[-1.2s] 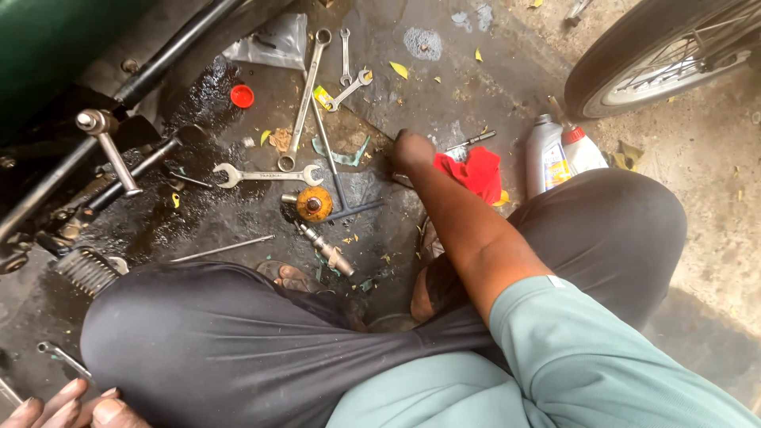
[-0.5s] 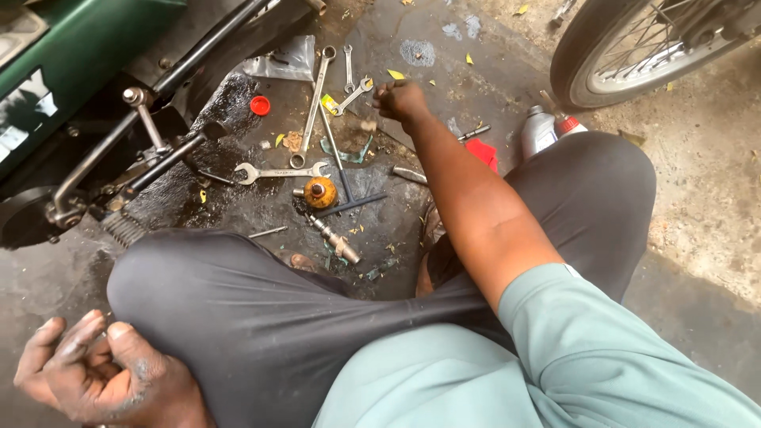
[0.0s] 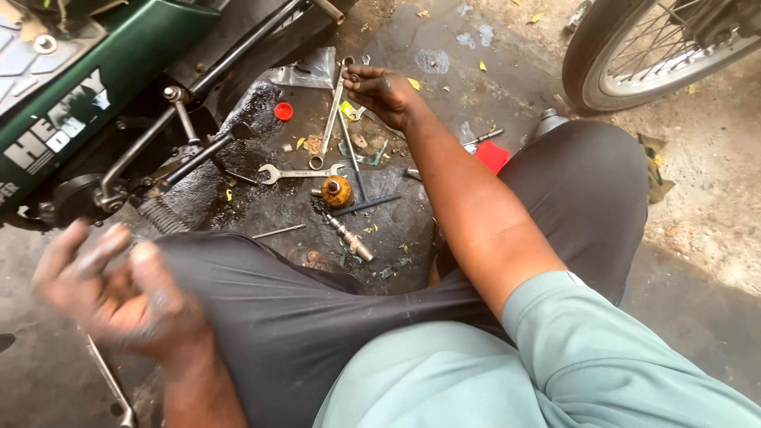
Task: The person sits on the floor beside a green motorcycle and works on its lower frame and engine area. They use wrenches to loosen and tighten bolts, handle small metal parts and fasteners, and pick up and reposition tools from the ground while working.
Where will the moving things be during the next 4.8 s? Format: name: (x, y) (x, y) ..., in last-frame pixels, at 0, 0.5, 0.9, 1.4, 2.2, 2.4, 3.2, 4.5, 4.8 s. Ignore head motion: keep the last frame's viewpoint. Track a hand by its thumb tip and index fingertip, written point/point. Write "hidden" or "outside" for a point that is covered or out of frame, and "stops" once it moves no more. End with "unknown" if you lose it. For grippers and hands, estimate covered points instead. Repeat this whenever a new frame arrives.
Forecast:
small metal bolt: (345, 74) (334, 77) (296, 96) (282, 102) hidden hidden hidden hidden hidden
left hand: (131, 251)/(114, 241) (301, 185)/(283, 173) (324, 190)/(301, 167) (327, 185)/(304, 168) (311, 187)/(289, 180) (311, 185)/(289, 175) (306, 185)/(282, 179) (274, 135)/(253, 119) (247, 100)/(216, 73)
right hand: (358, 85)/(351, 68) (341, 78)/(336, 75) (297, 89)/(297, 102) (283, 106)/(279, 107) (253, 76)/(249, 76) (251, 75)/(247, 74) (246, 74)/(242, 75) (251, 66)/(240, 69) (242, 69)/(242, 78)

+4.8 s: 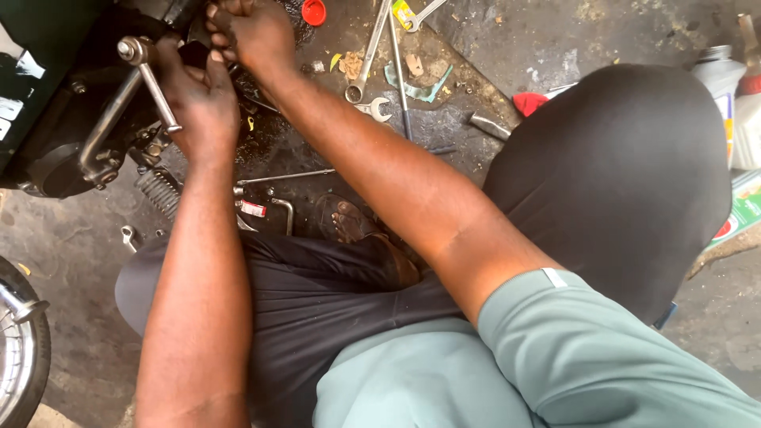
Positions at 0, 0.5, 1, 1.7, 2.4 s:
left hand: (221, 63)/(168, 30) (209, 53)/(184, 43) (200, 31)/(187, 45) (205, 32)/(186, 50) (213, 42)/(173, 39)
right hand: (208, 6)/(212, 21) (214, 17)/(218, 36) (216, 14)/(217, 30) (222, 8)/(223, 19) (229, 26)/(228, 38)

